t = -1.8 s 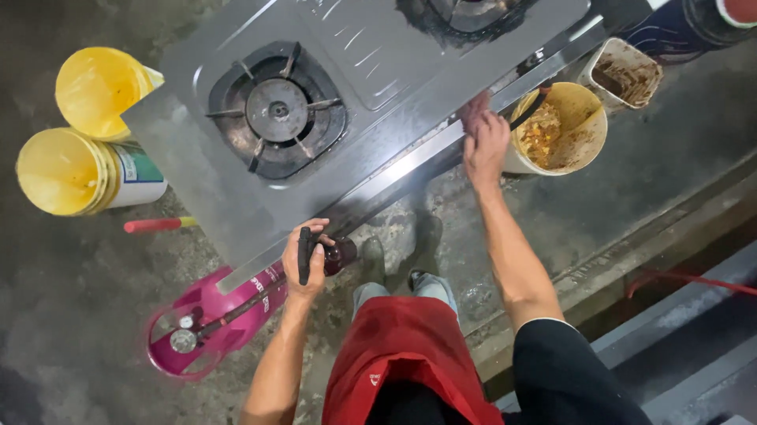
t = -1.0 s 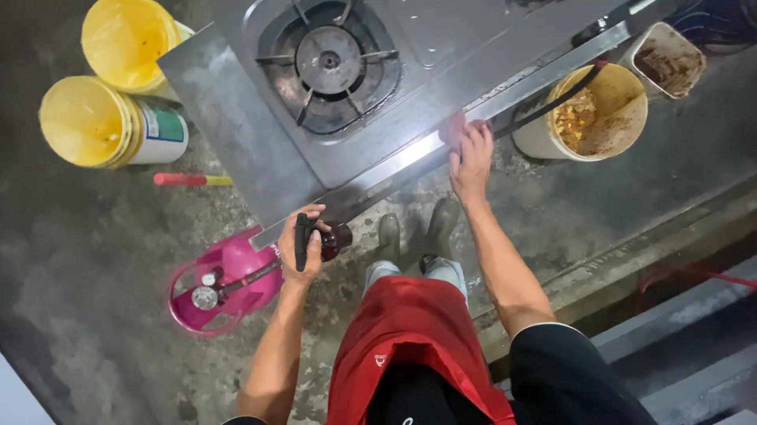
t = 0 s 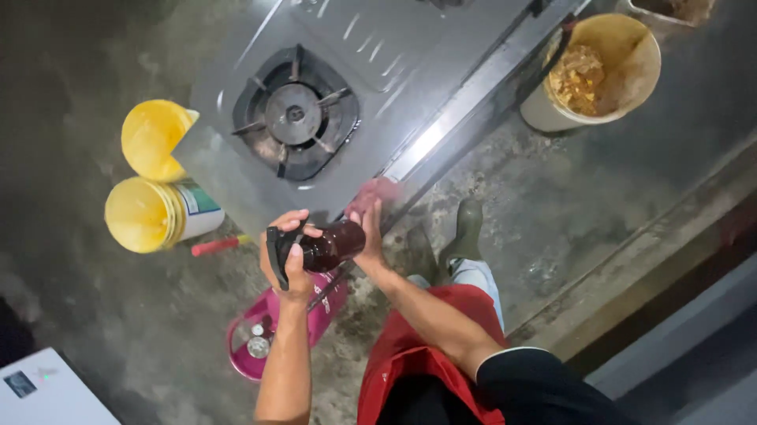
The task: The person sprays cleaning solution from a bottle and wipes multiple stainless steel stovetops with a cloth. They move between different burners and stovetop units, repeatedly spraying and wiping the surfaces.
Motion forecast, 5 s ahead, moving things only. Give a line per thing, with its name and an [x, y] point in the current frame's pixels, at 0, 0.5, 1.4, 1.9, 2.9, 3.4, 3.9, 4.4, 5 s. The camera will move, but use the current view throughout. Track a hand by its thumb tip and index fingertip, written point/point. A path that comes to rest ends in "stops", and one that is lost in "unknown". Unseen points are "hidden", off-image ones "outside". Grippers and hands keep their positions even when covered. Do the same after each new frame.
brown spray bottle with black trigger: [319, 248] [337, 217] [369, 179] [438, 60] outside outside outside outside outside
maroon cleaning cloth: [371, 197] [441, 112] [486, 57] [527, 17] outside outside outside outside outside
left hand: [293, 245]/[296, 227] [314, 210]/[315, 195] [345, 171]/[343, 158] [419, 40]/[407, 32] outside outside outside outside outside
right hand: [349, 214]/[372, 197] [431, 116]/[447, 106] [467, 71]/[486, 62] [519, 15]/[530, 16] outside outside outside outside outside

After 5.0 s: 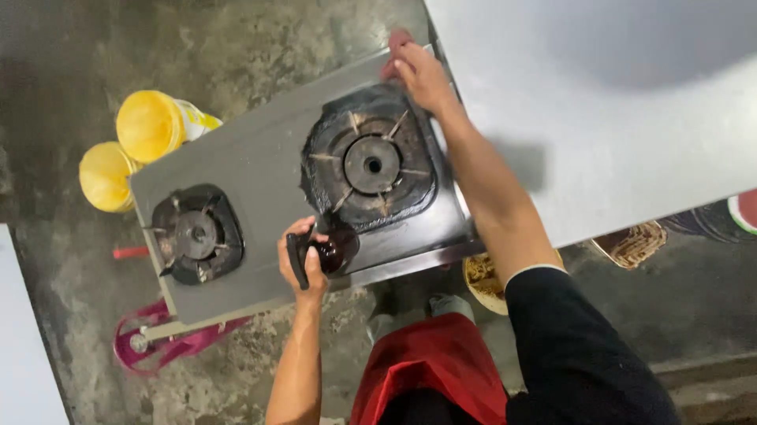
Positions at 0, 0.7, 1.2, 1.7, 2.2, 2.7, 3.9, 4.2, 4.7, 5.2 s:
brown spray bottle with black trigger: [328, 251] [238, 323] [181, 379] [177, 399] outside outside outside outside outside outside
maroon cleaning cloth: [397, 53] [445, 223] [259, 253] [243, 208] [247, 280] [199, 315] [255, 301] [205, 320] outside outside
left hand: [311, 251]/[304, 232] [212, 317]/[219, 299] [154, 375]/[164, 356] [153, 398]/[161, 380] outside/[151, 421] outside outside outside outside outside
right hand: [399, 69]/[390, 71] [417, 243]/[419, 230] [259, 279]/[249, 266] [248, 232]/[238, 216] [259, 310]/[247, 300] [207, 336]/[197, 324] [290, 315]/[249, 320] [234, 327]/[211, 335] outside outside

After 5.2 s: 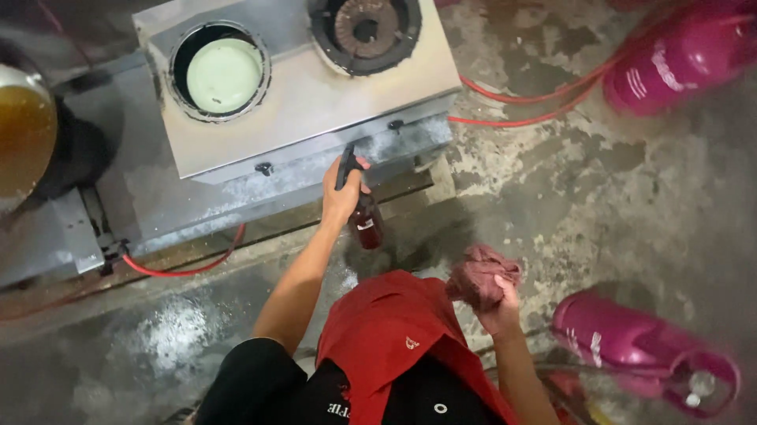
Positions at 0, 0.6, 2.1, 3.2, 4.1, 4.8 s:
brown spray bottle with black trigger: [362, 207] [351, 197] [181, 115] [200, 85] [199, 82] [211, 77]
maroon cleaning cloth: [481, 276] [525, 187] [324, 100] [291, 111] [341, 94] [389, 77]
left hand: [357, 175]/[367, 166] [342, 168]/[346, 165] [181, 105]/[173, 91] [193, 72]/[189, 59] [193, 67]/[189, 58] [198, 60]/[193, 54]
right hand: [498, 273]/[483, 259] [534, 178]/[521, 174] [294, 125]/[315, 97] [282, 135]/[269, 112] [342, 100]/[336, 85] [406, 72]/[389, 58]

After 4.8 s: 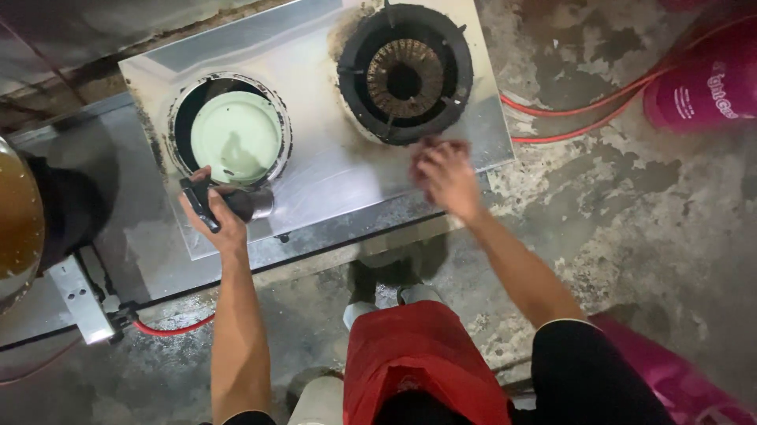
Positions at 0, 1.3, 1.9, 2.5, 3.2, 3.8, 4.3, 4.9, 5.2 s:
brown spray bottle with black trigger: [231, 204] [124, 371] [127, 378] [123, 343] [127, 262] [134, 260] [151, 253] [173, 248] [182, 242]
maroon cleaning cloth: [436, 163] [256, 226] [177, 217] [203, 236] [137, 85] [294, 118] [281, 80] outside outside
left hand: [214, 188]/[207, 177] [99, 368]/[96, 355] [106, 377]/[106, 364] [105, 339]/[104, 323] [123, 259]/[108, 247] [115, 259]/[116, 248] [133, 259]/[130, 247] [155, 256]/[139, 244] [163, 248]/[144, 236]
right hand: [456, 155]/[439, 145] [243, 239]/[230, 230] [168, 237]/[155, 228] [206, 256]/[181, 248] [114, 72]/[116, 69] [285, 135]/[287, 106] [270, 86]/[263, 68] outside outside

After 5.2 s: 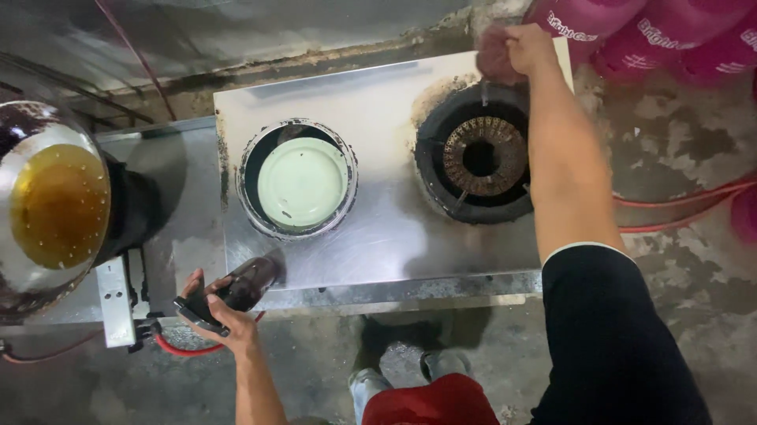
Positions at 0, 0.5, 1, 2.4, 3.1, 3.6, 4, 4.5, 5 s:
brown spray bottle with black trigger: [232, 294] [241, 297] [246, 304] [265, 387] [329, 346] [393, 329] [402, 323] [387, 335] [341, 359]
maroon cleaning cloth: [502, 54] [541, 70] [578, 172] [367, 296] [405, 293] [564, 274] [523, 277] [543, 279] [542, 274]
left hand: [212, 299]/[197, 282] [219, 304]/[203, 286] [230, 299]/[215, 281] [252, 370]/[256, 352] [314, 332]/[317, 307] [381, 313]/[381, 289] [391, 302]/[392, 282] [369, 318]/[370, 296] [317, 345]/[316, 324]
right hand: [514, 45]/[505, 36] [549, 76]/[546, 60] [589, 183]/[582, 168] [372, 293]/[380, 280] [407, 292]/[415, 282] [567, 279]/[586, 276] [535, 278]/[527, 265] [561, 281]/[562, 267] [554, 277]/[548, 272]

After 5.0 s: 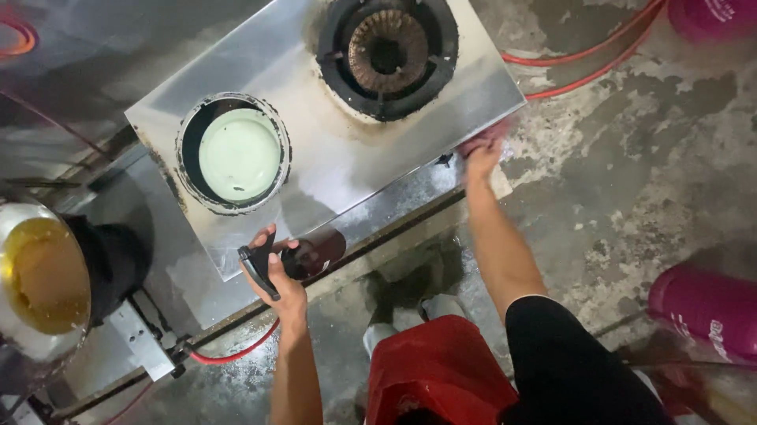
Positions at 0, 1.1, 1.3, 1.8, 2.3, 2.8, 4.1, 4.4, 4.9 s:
brown spray bottle with black trigger: [298, 259] [189, 351] [169, 371] [153, 395] [158, 416] outside outside outside outside
maroon cleaning cloth: [485, 139] [319, 237] [329, 232] [262, 275] [258, 269] [224, 264] outside outside outside
left hand: [268, 253]/[264, 239] [163, 352]/[161, 338] [141, 372]/[138, 359] [131, 393]/[129, 379] [141, 412]/[140, 397] outside/[137, 418] outside outside outside
right hand: [497, 138]/[488, 135] [321, 237]/[316, 227] [323, 235]/[325, 224] [259, 270]/[263, 258] [263, 263]/[259, 260] [232, 277]/[234, 271] outside outside outside

